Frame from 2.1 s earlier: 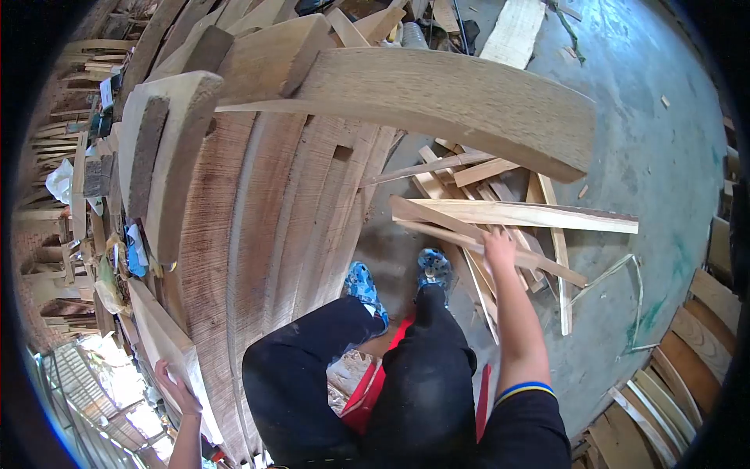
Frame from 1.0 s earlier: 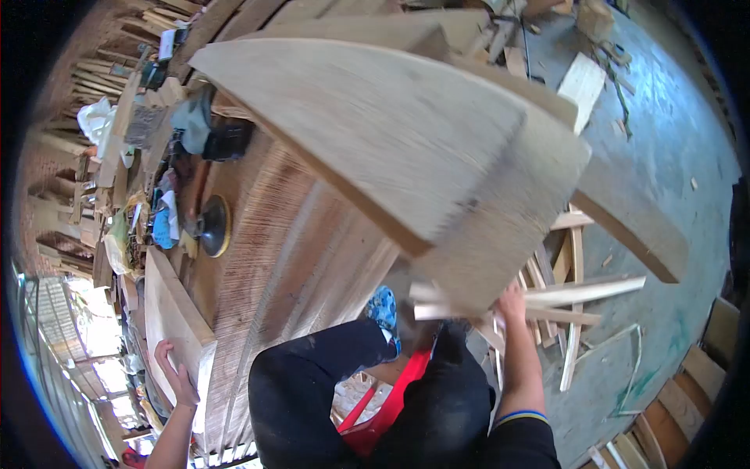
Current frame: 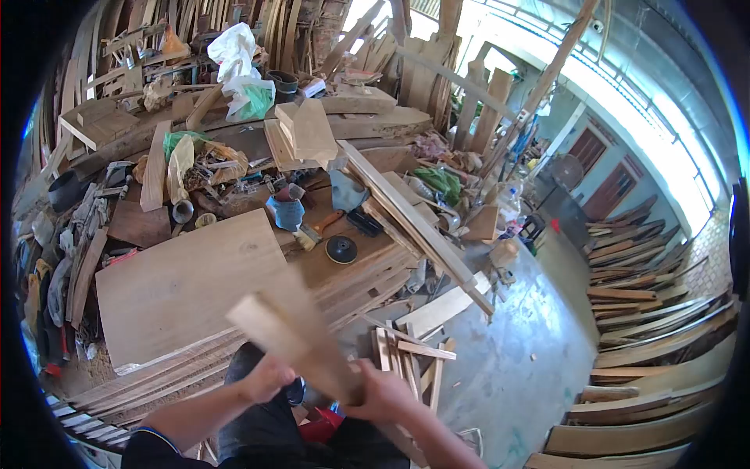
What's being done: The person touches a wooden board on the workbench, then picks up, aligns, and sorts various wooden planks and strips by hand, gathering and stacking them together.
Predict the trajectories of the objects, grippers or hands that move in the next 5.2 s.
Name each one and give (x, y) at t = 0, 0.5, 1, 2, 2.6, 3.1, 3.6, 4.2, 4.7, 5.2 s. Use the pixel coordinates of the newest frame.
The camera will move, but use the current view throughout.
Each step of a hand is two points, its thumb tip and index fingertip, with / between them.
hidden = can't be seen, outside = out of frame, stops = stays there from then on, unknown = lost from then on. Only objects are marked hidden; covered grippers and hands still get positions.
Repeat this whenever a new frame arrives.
long pale wooden plank: (328, 363) (237, 390) (223, 350) (408, 203) (407, 206) (400, 203) (425, 220) stops
left hand: (298, 368)/(306, 338) (145, 325)/(151, 310) (153, 271)/(167, 260) (234, 314)/(222, 289) (237, 313)/(224, 289) (239, 315)/(229, 290) (239, 314)/(230, 289) (237, 312)/(219, 288) (231, 312)/(212, 287) (173, 321)/(163, 288)
right hand: (344, 408)/(359, 362) (293, 437)/(290, 383) (323, 433)/(319, 390) (414, 226)/(424, 219) (414, 237)/(428, 209) (408, 233)/(428, 199) (392, 342)/(389, 337) (382, 385)/(389, 376) (383, 376)/(391, 370) (384, 372)/(393, 369)

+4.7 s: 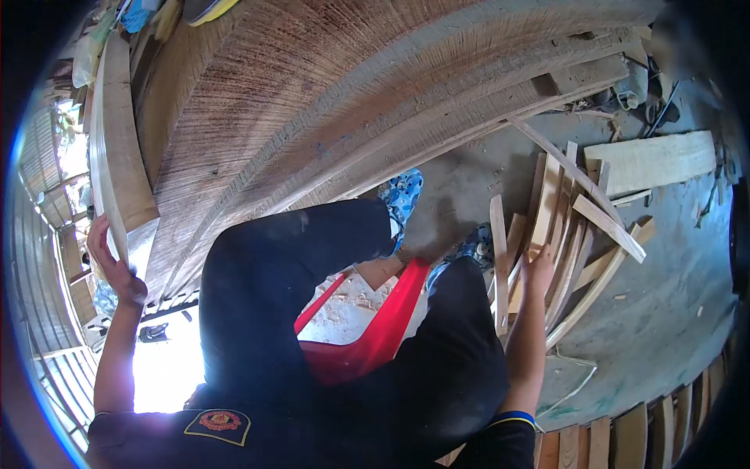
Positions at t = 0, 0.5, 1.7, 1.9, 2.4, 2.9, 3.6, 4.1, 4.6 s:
short flat yellowish board: (545, 205) (548, 204) (508, 246) (514, 259) (528, 334) (371, 434) (403, 416) (432, 412) (442, 387)
left hand: (116, 260)/(104, 219) (109, 269)/(89, 242) (118, 245)/(104, 212) (120, 248)/(99, 219) (107, 271)/(87, 244) unknown
right hand: (526, 252)/(544, 246) (531, 245)/(548, 243) (494, 287)/(510, 270) (493, 275)/(510, 259) (547, 382)/(563, 380) (372, 463)/outside (369, 454)/outside (376, 454)/outside (380, 442)/(468, 455)

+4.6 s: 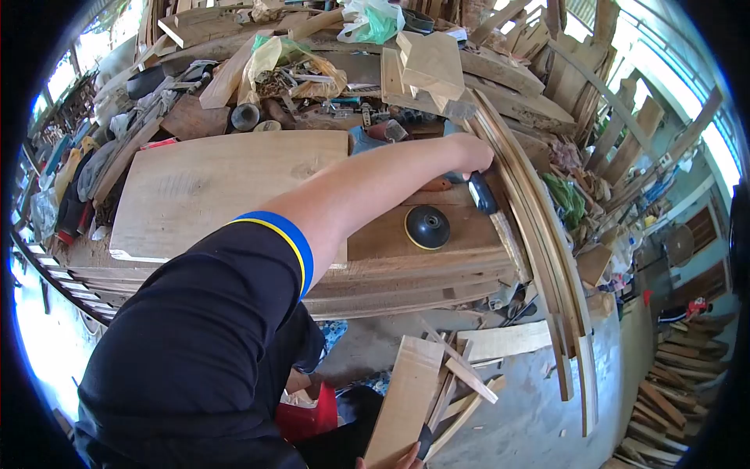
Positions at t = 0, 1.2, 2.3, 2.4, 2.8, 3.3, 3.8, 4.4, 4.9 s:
short flat yellowish board: (405, 401) (417, 408) (492, 214) (493, 212) (335, 248) (129, 295) (148, 252) (174, 201) (408, 153)
grey cloth with black phone: (475, 182) (430, 204) (265, 168) (263, 169) (254, 179) stops
left hand: (463, 175)/(470, 170) (411, 198)/(416, 183) (251, 196)/(243, 181) (244, 201)/(234, 169) (180, 283)/(178, 236) (123, 285)/(139, 291) (125, 235)/(136, 227) (153, 177)/(159, 186) (390, 201)/(390, 182)
right hand: (355, 457)/(423, 444) (367, 459)/(431, 447) (488, 288)/(533, 251) (495, 289)/(537, 251) (434, 368)/(450, 345) (143, 373)/(164, 321) (438, 324)/(475, 277) (525, 307)/(554, 278) (359, 325)/(440, 269)

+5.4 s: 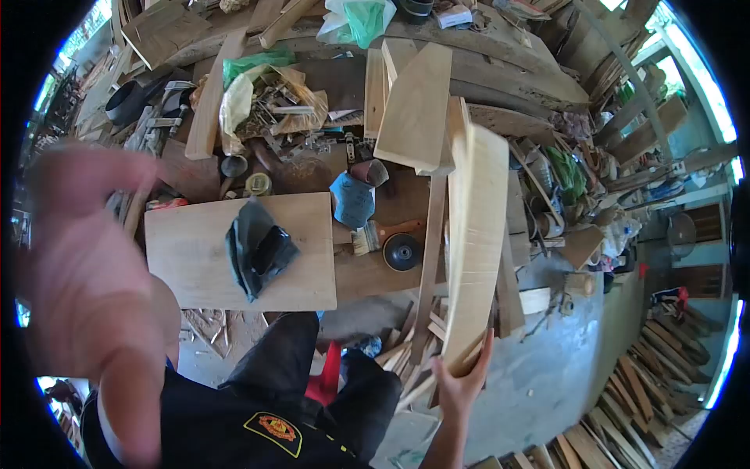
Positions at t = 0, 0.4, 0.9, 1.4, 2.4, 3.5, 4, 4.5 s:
long pale wooden plank: (457, 223) (457, 223) (457, 223) (453, 225) (457, 205) (458, 193) stops
short flat yellowish board: (478, 246) (544, 273) (502, 223) (495, 198) (503, 206) (507, 212) stops
smooth greyish wooden strip: (431, 264) (431, 264) (431, 264) (409, 209) (418, 196) hidden hidden hidden
left hand: (195, 286)/(187, 177) outside (609, 158)/(605, 142) (455, 230)/(416, 213) (477, 237)/(431, 200) (441, 223)/(428, 212) (425, 192)/(416, 176) (419, 193)/(418, 176)
right hand: (439, 358)/(487, 332) (554, 308)/(550, 325) (527, 254)/(535, 246) (512, 225)/(526, 207) (504, 236)/(517, 221) (451, 234)/(477, 197) (443, 221)/(472, 189) (445, 222)/(476, 188)

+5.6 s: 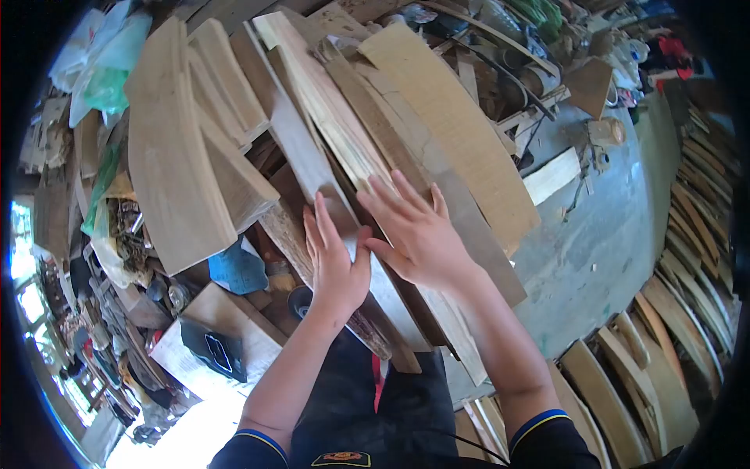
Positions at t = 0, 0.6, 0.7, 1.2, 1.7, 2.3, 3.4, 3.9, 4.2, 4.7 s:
long pale wooden plank: (363, 170) (386, 267) (386, 267) (386, 267) (386, 267) (386, 267) (434, 152) (466, 143) (458, 135) (458, 135)
wide brown cracked board: (451, 193) (451, 193) (451, 193) (420, 181) (435, 152) (445, 128) (425, 138) stops
tan wooden strip with knot: (393, 147) (379, 183) (374, 186) (370, 188) (358, 181) (354, 166) (463, 115) (475, 103) (410, 159) (422, 160)
thin brown wooden strip: hidden hidden hidden hidden hidden hidden (359, 191) (359, 191) (359, 191) (358, 172)
smooth greyish wooden strip: (326, 199) (311, 192) stops
left hand: (367, 232)/(315, 193) (408, 197)/(407, 186) (396, 201)/(394, 192) (393, 206)/(391, 195) (387, 213)/(386, 205) (390, 203)/(385, 197) (341, 242)/(305, 200) stops
right hand: (383, 237)/(373, 186) (438, 183)/(454, 179) (428, 189)/(444, 184) (421, 180)/(443, 165) (453, 139)/(477, 138) (466, 105)/(477, 102) (456, 192)/(471, 173) (484, 158)/(499, 138) (423, 203)/(445, 163) (372, 233)/(383, 189)

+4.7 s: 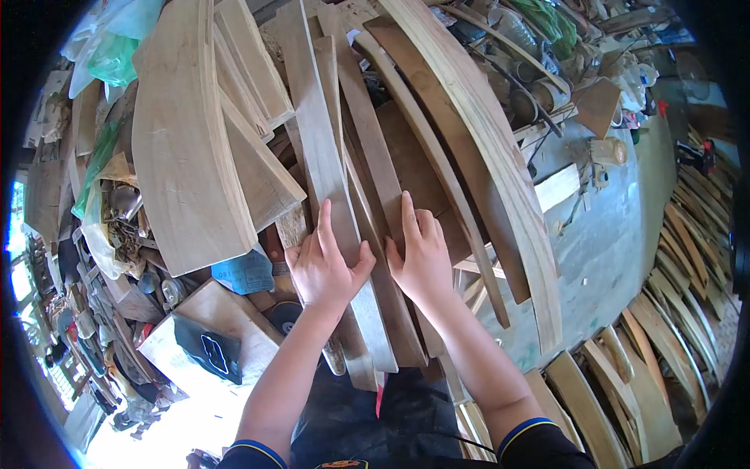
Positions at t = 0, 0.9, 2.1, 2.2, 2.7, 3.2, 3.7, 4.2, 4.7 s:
thin brown wooden strip: (384, 176) (433, 180) stops
thin brown wooden strip: (366, 205) (366, 205) (415, 192) (419, 193) (431, 174) stops
smooth greyish wooden strip: (330, 188) (330, 188) (333, 195) (336, 202) (426, 209) (427, 185) (434, 210) stops
tapered light brown wooden strip: (329, 82) (329, 82) (329, 82) (329, 82) (329, 82) (334, 224) (349, 214) (386, 226) (423, 208)
left hand: (362, 243)/(324, 199) (361, 242)/(325, 199) (363, 248)/(325, 206) (362, 256)/(322, 212) (426, 290)/(405, 240) (357, 250)/(323, 215) (378, 245)/(337, 211) (391, 250)/(341, 208) (387, 250)/(319, 212)
right hand: (393, 240)/(409, 196) (461, 231)/(472, 235) (425, 226)/(427, 211) (428, 221)/(427, 214) (431, 236)/(438, 217) (437, 213)/(441, 202) (421, 228)/(435, 196) (431, 312)/(433, 283) (437, 242)/(441, 225)

